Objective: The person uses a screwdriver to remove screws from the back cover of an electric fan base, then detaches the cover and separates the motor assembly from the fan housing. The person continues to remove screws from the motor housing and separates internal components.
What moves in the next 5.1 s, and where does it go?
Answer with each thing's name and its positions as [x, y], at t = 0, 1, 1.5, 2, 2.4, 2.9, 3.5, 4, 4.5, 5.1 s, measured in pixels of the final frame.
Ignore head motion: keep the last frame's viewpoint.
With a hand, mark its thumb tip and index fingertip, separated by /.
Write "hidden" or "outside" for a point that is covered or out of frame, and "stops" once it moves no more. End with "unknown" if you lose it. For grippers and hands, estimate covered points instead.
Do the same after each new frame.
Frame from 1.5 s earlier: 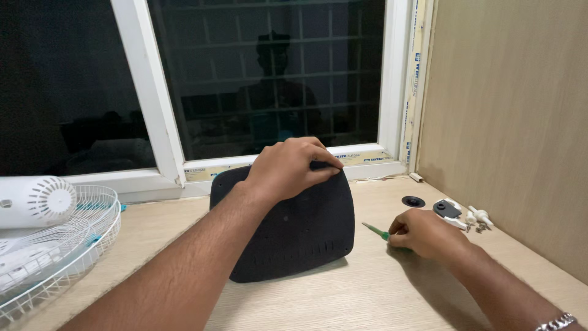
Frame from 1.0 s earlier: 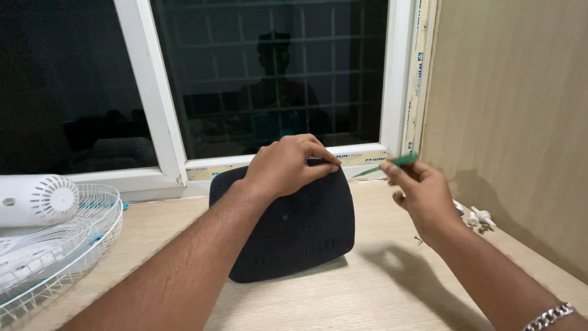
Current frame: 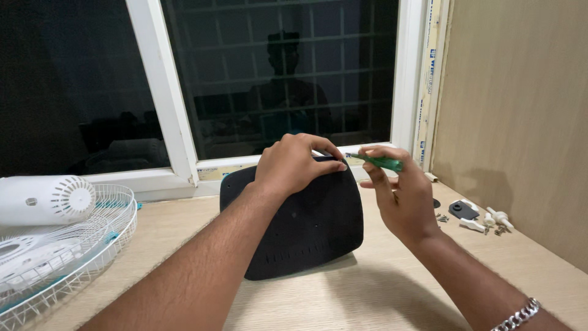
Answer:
green screwdriver: [375, 160] [371, 164] [370, 166] [369, 167] [366, 164] [357, 173] [358, 167] [357, 169] stops
right hand: [366, 168]/[371, 153] [362, 172]/[374, 156] [364, 173]/[375, 157] [360, 175]/[370, 160] [369, 171]/[370, 139] [356, 186]/[353, 155] [362, 179]/[357, 151] [362, 180]/[355, 151] [343, 187]/[341, 179] [361, 180]/[366, 168]

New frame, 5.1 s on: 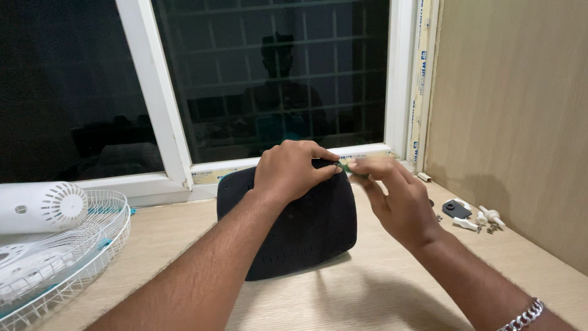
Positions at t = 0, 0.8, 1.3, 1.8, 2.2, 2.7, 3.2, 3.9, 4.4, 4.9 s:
green screwdriver: [347, 169] [371, 175] [348, 172] [359, 176] [358, 165] [352, 169] [351, 167] [355, 171] stops
right hand: [354, 179]/[359, 167] [364, 182]/[372, 169] [354, 172]/[362, 169] [355, 156]/[368, 176] [366, 174]/[359, 157] [358, 180]/[361, 172] [355, 178]/[351, 161] [346, 179]/[361, 167] [359, 181]/[344, 163] [353, 177]/[361, 163]

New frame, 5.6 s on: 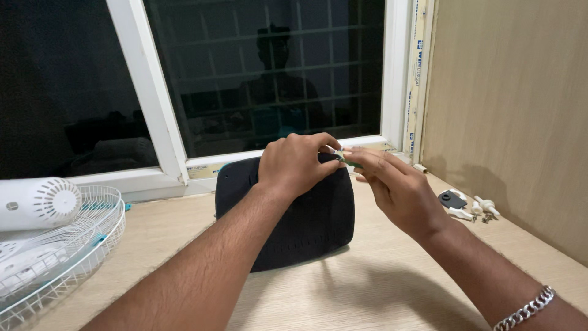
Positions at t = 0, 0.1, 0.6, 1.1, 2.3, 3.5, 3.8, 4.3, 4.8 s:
black fan base: [286, 210] [285, 210] [287, 210] [290, 210] [290, 208] [301, 203] [296, 199] [301, 196] [305, 200]
green screwdriver: [349, 161] [342, 159] [362, 160] [352, 154] [436, 203] [392, 171] [322, 181] [285, 188] [276, 186]
small silver screw: [341, 157] [341, 157] [342, 158] hidden [319, 155] stops
left hand: [340, 168]/[330, 152] [341, 167]/[331, 150] [341, 164]/[329, 151] [347, 171]/[336, 159] [242, 142]/[239, 135] [251, 191]/[235, 171] [249, 189]/[231, 186] [246, 197]/[229, 187] [251, 206]/[234, 180]
right hand: [362, 172]/[346, 155] [363, 170]/[352, 158] [372, 167]/[365, 155] [347, 163]/[348, 146] [417, 225]/[427, 222] [363, 159]/[363, 172] [291, 182]/[297, 190] [251, 182]/[255, 191] [248, 198]/[248, 196]

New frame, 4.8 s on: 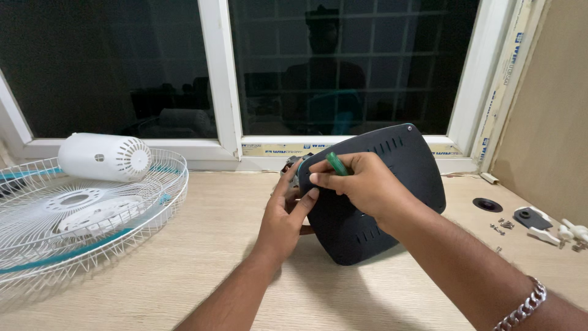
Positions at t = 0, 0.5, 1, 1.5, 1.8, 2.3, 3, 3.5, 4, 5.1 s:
black fan base: [373, 193] [369, 195] [371, 197] [371, 198] [359, 195] [359, 196] [369, 198] [368, 198] [367, 199] [364, 195]
green screwdriver: [344, 173] [336, 165] [345, 159] [349, 158] [354, 161] [330, 155] [332, 178] [337, 175] [342, 172] [290, 272]
left hand: [314, 190]/[297, 161] [314, 193]/[301, 160] [320, 190]/[306, 158] [321, 190]/[307, 157] [301, 177]/[293, 150] [305, 175]/[295, 154] [308, 173]/[307, 158] [310, 171]/[305, 160] [312, 171]/[310, 163] [307, 174]/[307, 166]
right hand: [313, 182]/[312, 179] [308, 171]/[310, 177] [316, 170]/[326, 173] [313, 170]/[340, 175] [344, 137]/[327, 141] [327, 161]/[332, 147] [320, 185]/[336, 178] [323, 178]/[348, 179] [322, 170]/[347, 172] [295, 225]/[280, 210]

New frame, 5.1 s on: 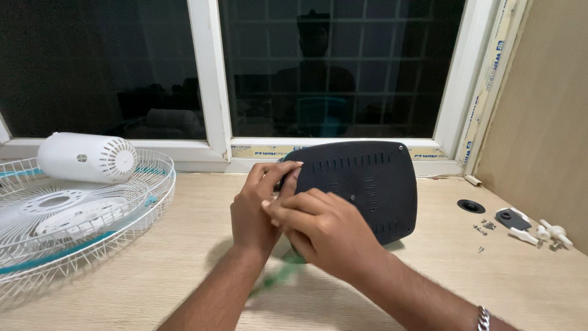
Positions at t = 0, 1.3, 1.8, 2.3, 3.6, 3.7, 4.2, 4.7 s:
green screwdriver: [278, 274] [316, 280] [350, 181] [310, 203] [313, 199] [313, 199] [310, 187] hidden
left hand: [297, 176]/[296, 168] [296, 177]/[289, 151] [298, 174]/[286, 151] [299, 178]/[291, 150] [298, 180]/[291, 153] [300, 180]/[292, 152] [296, 174]/[291, 151] [291, 171]/[289, 167]
right hand: [283, 227]/[269, 212] [344, 290]/[324, 285] [363, 182]/[355, 178] [306, 209]/[294, 192] [307, 203]/[298, 193] [305, 205]/[298, 192] [305, 194]/[293, 173] [296, 190]/[277, 175]

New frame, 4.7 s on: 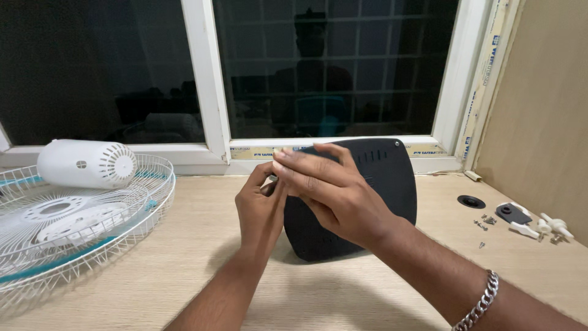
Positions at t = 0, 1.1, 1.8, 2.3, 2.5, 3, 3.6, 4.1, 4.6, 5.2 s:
left hand: [290, 172]/[288, 168] [288, 171]/[287, 161] [289, 172]/[288, 164] [285, 171]/[285, 165] [281, 170]/[282, 163] [293, 174]/[281, 159] [294, 173]/[286, 156] [292, 173]/[290, 162] [291, 172]/[291, 162] [290, 170]/[293, 172]
right hand: [294, 191]/[275, 176] [289, 184]/[278, 176] [292, 182]/[275, 165] [295, 177]/[289, 166] [309, 170]/[307, 163] [300, 181]/[281, 166] [296, 180]/[291, 170] [298, 178]/[278, 161] [297, 185]/[287, 177] [294, 183]/[281, 173]

